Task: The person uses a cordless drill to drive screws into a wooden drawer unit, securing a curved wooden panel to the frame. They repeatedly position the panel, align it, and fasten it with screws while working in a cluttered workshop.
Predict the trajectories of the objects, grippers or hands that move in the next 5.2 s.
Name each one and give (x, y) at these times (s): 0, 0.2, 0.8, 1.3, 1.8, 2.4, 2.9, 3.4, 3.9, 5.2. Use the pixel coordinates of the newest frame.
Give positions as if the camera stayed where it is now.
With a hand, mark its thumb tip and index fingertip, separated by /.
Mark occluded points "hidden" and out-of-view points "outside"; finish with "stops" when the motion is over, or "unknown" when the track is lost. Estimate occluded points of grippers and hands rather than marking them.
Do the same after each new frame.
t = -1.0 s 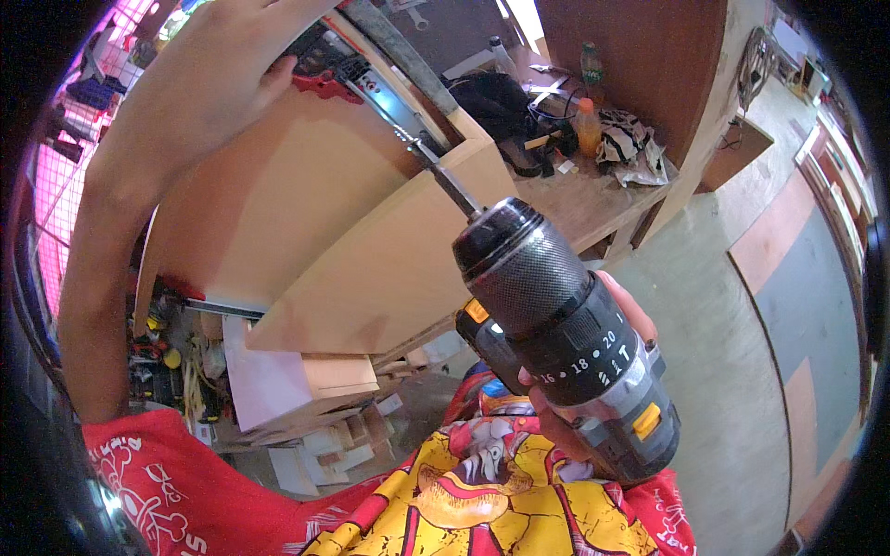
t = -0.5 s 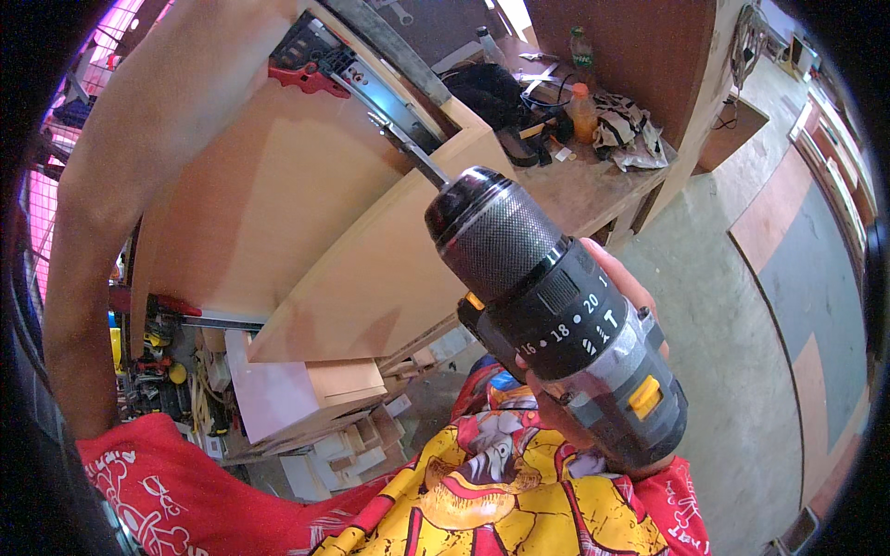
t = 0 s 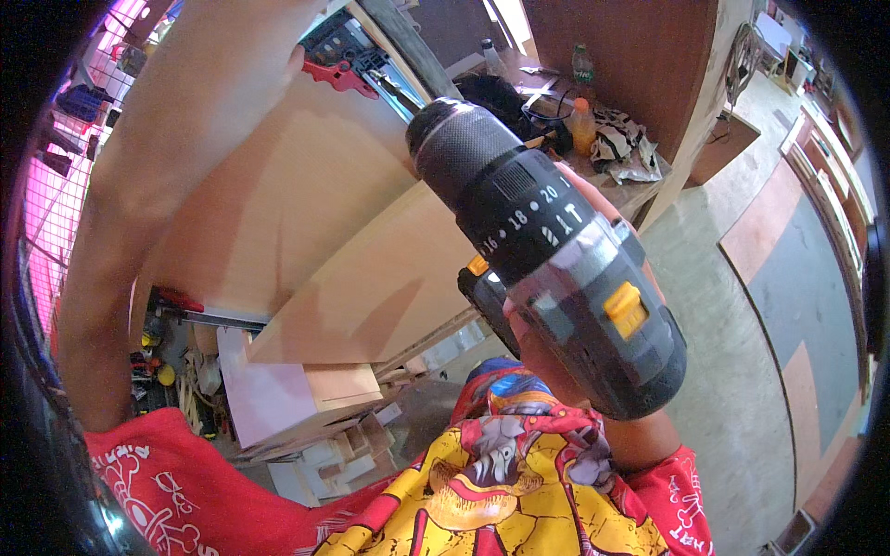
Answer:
black and grey cordless drill: (549, 257) (553, 241) (538, 258) (521, 252) (500, 198) (477, 173) (457, 144) (416, 156) (436, 135) (487, 337)
narrow light wooden strip: hidden outside (306, 21) (314, 15) (333, 6) (320, 12) (323, 19) (266, 66) (289, 38) (294, 17)
left hand: (289, 18)/outside (323, 9)/outside (285, 45)/outside (282, 44)/outside (290, 39)/outside (288, 39)/outside (318, 34)/outside (311, 50)/outside (289, 47)/(297, 0) (299, 30)/outside
right hand: (517, 275)/(555, 170) (519, 259)/(553, 158) (515, 289)/(547, 173) (498, 286)/(534, 164) (456, 246)/(511, 101) (435, 242)/(475, 75) (425, 236)/(414, 114) (386, 221)/(384, 111) (395, 196)/(392, 105) (492, 377)/(489, 281)

